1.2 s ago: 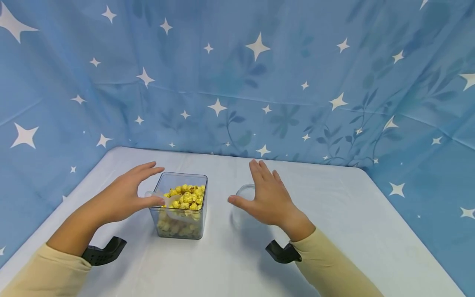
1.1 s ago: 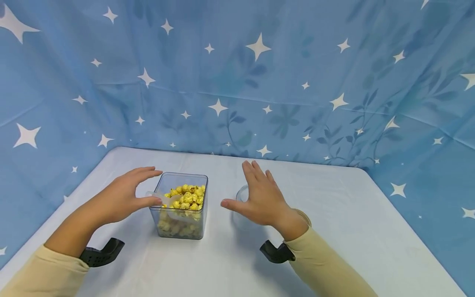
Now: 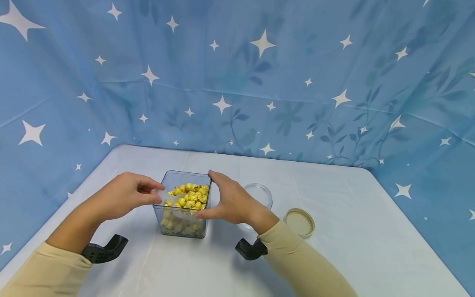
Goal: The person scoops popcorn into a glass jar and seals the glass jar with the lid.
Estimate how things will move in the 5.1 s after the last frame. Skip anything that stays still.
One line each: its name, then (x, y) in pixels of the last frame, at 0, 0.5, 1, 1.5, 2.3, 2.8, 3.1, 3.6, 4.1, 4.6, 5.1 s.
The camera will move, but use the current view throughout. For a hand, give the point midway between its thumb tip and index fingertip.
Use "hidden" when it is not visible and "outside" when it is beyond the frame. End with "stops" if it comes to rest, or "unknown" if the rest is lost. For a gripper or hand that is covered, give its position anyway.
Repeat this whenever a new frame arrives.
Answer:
translucent plastic scoop: (171, 198) (173, 197) (170, 195) (169, 194) (168, 191) (171, 192) (169, 190) (172, 192) (169, 189) (166, 183) (163, 182)
left hand: (166, 196) (170, 194) (167, 189) (159, 185) (151, 181) (153, 183) (151, 182) (154, 184) (148, 181) (143, 178) (141, 178)

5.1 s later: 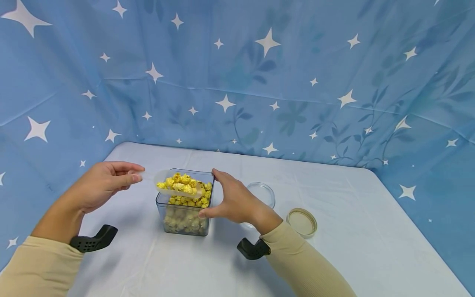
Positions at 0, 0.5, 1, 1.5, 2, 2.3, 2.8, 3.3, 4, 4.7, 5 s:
translucent plastic scoop: (168, 181) (171, 176) (187, 174) (210, 173) (224, 177) (230, 179) (234, 181) (236, 180) stops
left hand: (146, 177) (150, 171) (165, 168) (189, 167) (204, 169) (211, 169) (217, 170) (222, 167) stops
right hand: (209, 191) (223, 182) (255, 187) (266, 197) stops

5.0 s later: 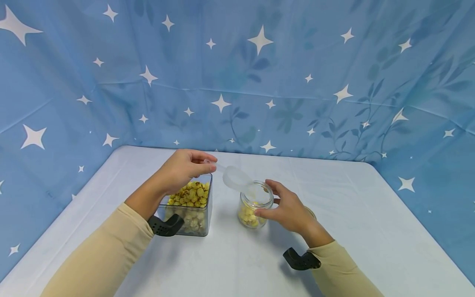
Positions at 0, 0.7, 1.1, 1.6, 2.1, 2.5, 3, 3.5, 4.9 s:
translucent plastic scoop: (235, 178) (214, 174) (186, 171) (157, 177) (151, 178) (153, 179) (164, 180) (174, 185) (180, 193)
left hand: (220, 165) (195, 165) (165, 165) (132, 171) (125, 171) (133, 166) (152, 166) (170, 173) (175, 186)
right hand: (263, 195) (263, 189) (247, 187) (220, 186) (204, 188) stops

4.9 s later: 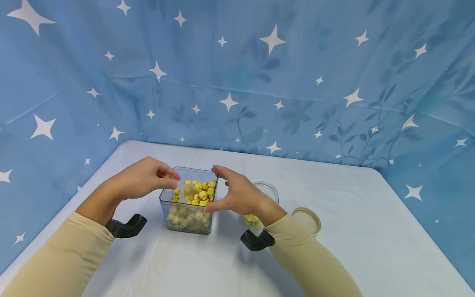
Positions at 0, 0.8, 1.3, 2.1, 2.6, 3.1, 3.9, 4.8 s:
translucent plastic scoop: (186, 191) (187, 189) (186, 189) (184, 188) (184, 185) (182, 178) (181, 172) (210, 169)
left hand: (182, 183) (180, 179) (180, 180) (175, 179) (171, 172) (165, 166) (160, 160) (188, 156)

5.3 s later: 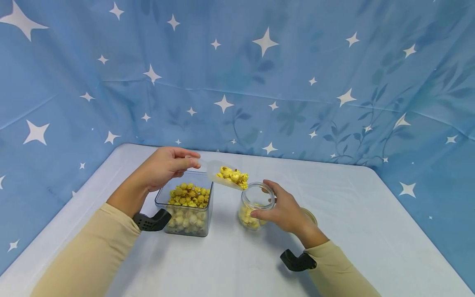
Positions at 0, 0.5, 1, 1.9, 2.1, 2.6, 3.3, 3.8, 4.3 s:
translucent plastic scoop: (222, 173) (235, 177) (237, 178) (211, 174) (199, 168) (177, 166) (166, 168) (164, 170) (168, 173)
left hand: (202, 160) (220, 162) (223, 163) (192, 161) (177, 158) (154, 154) (149, 152) (154, 154) (167, 157)
right hand: (260, 196) (261, 196) (261, 197) (265, 188) (255, 185) (221, 188) (206, 187) unknown

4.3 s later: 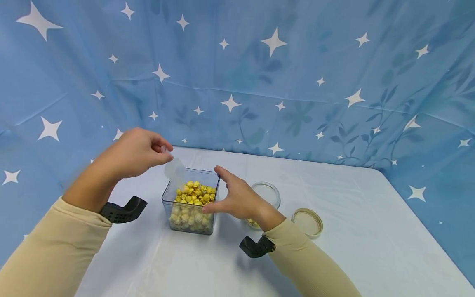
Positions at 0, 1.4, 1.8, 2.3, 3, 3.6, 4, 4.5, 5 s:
translucent plastic scoop: (175, 172) (180, 187) (182, 190) (190, 192) (187, 189) (185, 188) (185, 186) (184, 181) (182, 180)
left hand: (175, 156) (178, 176) (184, 183) (188, 186) (184, 180) (178, 177) (173, 174) (167, 170) (163, 169)

